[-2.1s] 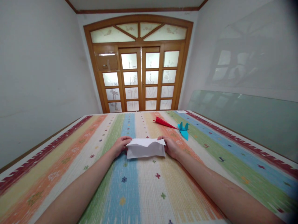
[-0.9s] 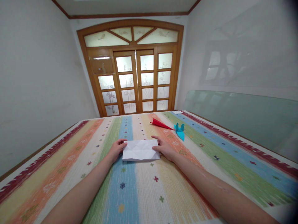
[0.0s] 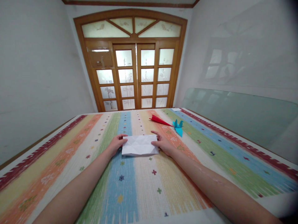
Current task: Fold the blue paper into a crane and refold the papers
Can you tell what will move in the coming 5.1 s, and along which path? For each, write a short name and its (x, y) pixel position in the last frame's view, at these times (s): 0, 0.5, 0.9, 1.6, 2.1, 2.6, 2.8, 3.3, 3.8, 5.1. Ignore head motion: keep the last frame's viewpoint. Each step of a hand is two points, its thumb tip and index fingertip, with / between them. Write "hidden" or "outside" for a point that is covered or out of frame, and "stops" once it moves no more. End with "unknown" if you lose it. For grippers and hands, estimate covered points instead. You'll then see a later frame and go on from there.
white origami paper: (140, 145) (141, 145) (140, 146) (143, 151) (143, 146) (148, 144) (148, 144) (146, 147) (142, 147) (140, 144)
left hand: (128, 140)/(128, 137) (128, 140)/(128, 137) (128, 139)/(128, 137) (139, 145)/(137, 146) (132, 142)/(132, 141) (136, 145)/(137, 144) (136, 144)/(140, 146) (140, 150)/(140, 144) (137, 145)/(138, 138) (134, 141)/(135, 141)
right hand: (152, 144)/(151, 132) (152, 143)/(150, 136) (152, 143)/(150, 139) (148, 145)/(146, 142) (153, 138)/(151, 136) (156, 138)/(153, 135) (155, 137)/(153, 135) (153, 139)/(152, 132) (150, 144)/(148, 137) (151, 145)/(147, 143)

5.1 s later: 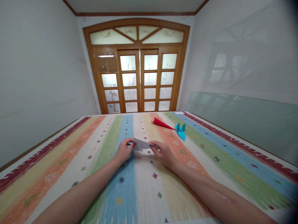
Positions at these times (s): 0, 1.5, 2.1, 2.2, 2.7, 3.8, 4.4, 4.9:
white origami paper: (141, 146) (148, 144) (148, 143) (148, 144) (147, 148) (152, 153) stops
left hand: (135, 143)/(136, 142) (144, 155)/(143, 150) (143, 148)/(142, 152) (143, 149)/(142, 152) (143, 152)/(143, 150) (142, 152)/(141, 156) (142, 150)/(141, 155) (143, 150)/(141, 153)

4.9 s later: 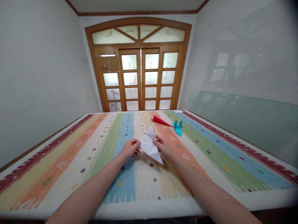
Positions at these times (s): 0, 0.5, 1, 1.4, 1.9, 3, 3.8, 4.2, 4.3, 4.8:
white origami paper: (149, 144) (148, 145) (146, 145) (146, 145) (147, 146) (143, 146) (142, 149) (145, 149) (145, 149) (142, 145)
left hand: (142, 142)/(140, 145) (141, 142)/(141, 142) (138, 140)/(139, 139) (137, 139)/(138, 138) (144, 146)/(145, 143) (145, 145)/(146, 142) (141, 141)/(140, 139) (146, 146)/(144, 139) (146, 146)/(145, 138) (141, 141)/(136, 134)
right hand: (153, 141)/(149, 137) (152, 141)/(149, 140) (151, 144)/(148, 140) (151, 146)/(147, 140) (149, 146)/(145, 141) (146, 149)/(144, 141) (148, 143)/(145, 142) (149, 143)/(148, 141) (149, 143)/(150, 135) (148, 144)/(148, 145)

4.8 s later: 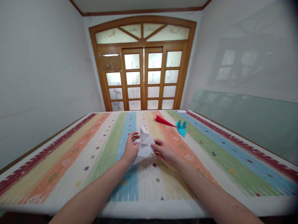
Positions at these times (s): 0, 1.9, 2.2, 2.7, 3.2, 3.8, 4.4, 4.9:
white origami paper: (145, 145) (146, 150) (149, 152) (150, 154) (146, 143) (146, 150) (146, 150) (144, 148)
left hand: (144, 142)/(139, 134) (148, 152)/(148, 148) (147, 149)/(149, 144) (146, 145)/(145, 139) (140, 138)/(140, 137) (146, 147)/(146, 144) (144, 143)/(145, 143) (140, 141)/(140, 138)
right hand: (152, 145)/(151, 145) (152, 143)/(150, 142) (153, 145)/(152, 140) (152, 145)/(152, 139) (152, 148)/(151, 142) (151, 152)/(149, 148) (152, 149)/(150, 140) (154, 148)/(149, 144)

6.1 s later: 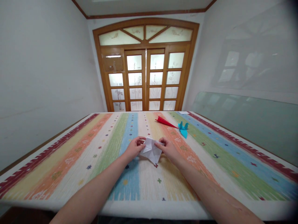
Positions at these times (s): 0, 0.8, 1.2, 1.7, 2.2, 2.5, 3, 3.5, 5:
white origami paper: (151, 151) (152, 159) (151, 156) (150, 151) (152, 145) (153, 143) (151, 146) (140, 142) (151, 145)
left hand: (148, 146)/(147, 140) (150, 147)/(150, 150) (148, 143)/(148, 147) (144, 140)/(146, 144) (144, 140)/(145, 140) (145, 140)/(144, 138) (144, 140)/(148, 139) (139, 141)/(138, 135) (149, 146)/(149, 140)
right hand: (156, 143)/(160, 145) (154, 146)/(153, 148) (154, 145)/(153, 142) (153, 147)/(151, 146) (155, 145)/(155, 145) (157, 145)/(155, 145) (155, 151)/(151, 150) (159, 143)/(155, 135) (157, 143)/(161, 145)

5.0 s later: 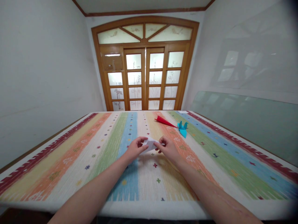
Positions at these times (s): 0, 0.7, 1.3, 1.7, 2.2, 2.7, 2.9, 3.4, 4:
white origami paper: (149, 145) (148, 150) (151, 148) (152, 152) (152, 148) (152, 155) (152, 155) (152, 152) (150, 154)
left hand: (148, 145)/(148, 140) (147, 145)/(149, 141) (148, 147)/(149, 139) (149, 150)/(150, 139) (148, 145)/(148, 148) (149, 147)/(147, 155) (146, 143)/(143, 154) (143, 139)/(142, 148) (142, 139)/(141, 146)
right hand: (156, 143)/(160, 145) (151, 147)/(153, 152) (153, 145)/(154, 149) (150, 149)/(153, 152) (154, 144)/(154, 144) (151, 151)/(151, 152) (151, 151)/(151, 152) (151, 148)/(153, 150) (150, 151)/(151, 153)

